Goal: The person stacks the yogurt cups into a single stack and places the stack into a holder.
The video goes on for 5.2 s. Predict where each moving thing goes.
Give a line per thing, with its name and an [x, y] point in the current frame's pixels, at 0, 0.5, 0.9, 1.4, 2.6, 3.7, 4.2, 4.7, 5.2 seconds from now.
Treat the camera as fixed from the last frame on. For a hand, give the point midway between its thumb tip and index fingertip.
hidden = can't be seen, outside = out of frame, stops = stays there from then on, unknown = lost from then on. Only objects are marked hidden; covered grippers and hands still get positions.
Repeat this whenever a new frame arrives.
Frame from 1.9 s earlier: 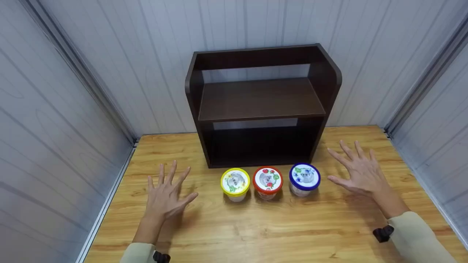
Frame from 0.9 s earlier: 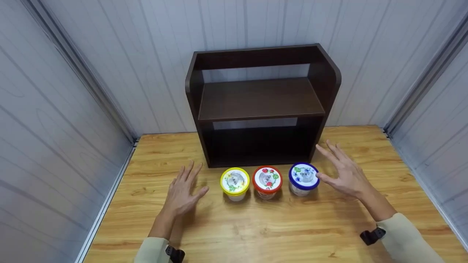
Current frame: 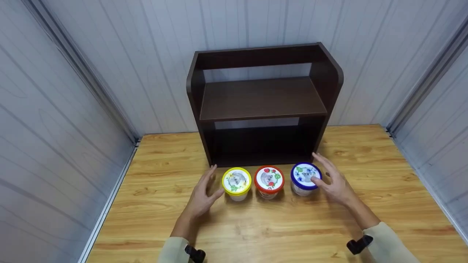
yogurt cup with blue lid: [306, 179] [306, 179] [306, 178] [306, 178] [307, 175] [303, 153] [293, 152] [280, 155] [265, 157]
left hand: [218, 175] [226, 178] [231, 180] stops
right hand: [310, 165] [307, 171] [305, 174] [303, 176] [304, 173] [302, 152] [291, 151] [277, 154] [262, 157]

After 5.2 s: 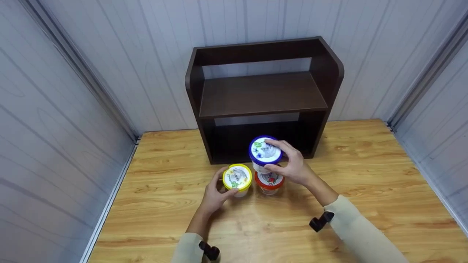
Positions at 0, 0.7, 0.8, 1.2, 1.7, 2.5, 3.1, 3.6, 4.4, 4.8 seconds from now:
yogurt cup with blue lid: [265, 153] [246, 158] [244, 159] [241, 161] [238, 165] [236, 167] stops
right hand: [263, 153] [243, 158] [241, 158] [238, 161] [235, 164] [234, 166] [234, 166] [242, 162] [261, 160] [267, 161]

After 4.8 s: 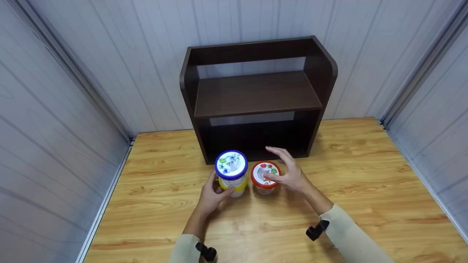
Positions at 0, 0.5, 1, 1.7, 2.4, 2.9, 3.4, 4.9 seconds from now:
yogurt cup with red lid: [265, 178] [265, 178] [265, 178] [265, 178] [265, 178] [265, 178] [267, 173] [259, 149]
right hand: [262, 160] [266, 167] [264, 173] [263, 175] [263, 175] [263, 174] [265, 169] [258, 145]

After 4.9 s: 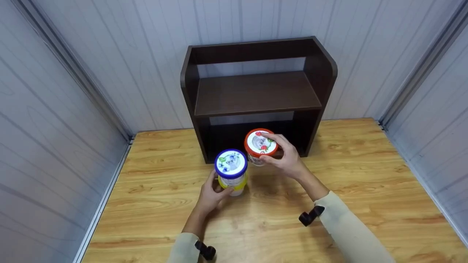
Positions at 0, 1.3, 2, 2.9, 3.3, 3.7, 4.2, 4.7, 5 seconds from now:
yogurt cup with red lid: [260, 146] [244, 136] [233, 144] [229, 151] stops
right hand: [258, 145] [241, 135] [229, 142] [226, 150] [227, 149] [226, 148] [230, 146] [238, 148] [243, 152]

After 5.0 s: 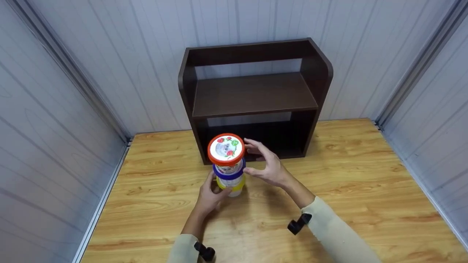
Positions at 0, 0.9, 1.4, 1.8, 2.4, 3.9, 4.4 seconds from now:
left hand: [223, 176] [223, 175] [223, 176] [223, 176] [223, 175] [221, 175] [209, 165]
right hand: [241, 153] [244, 167] [241, 175] [237, 177] stops

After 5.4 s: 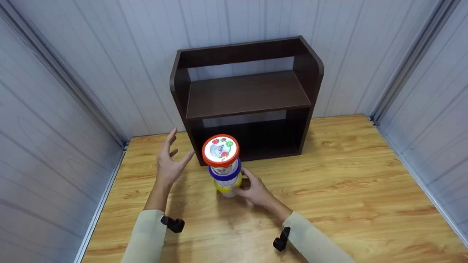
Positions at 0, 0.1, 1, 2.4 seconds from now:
left hand: [183, 139] [180, 135] [170, 100] [177, 87]

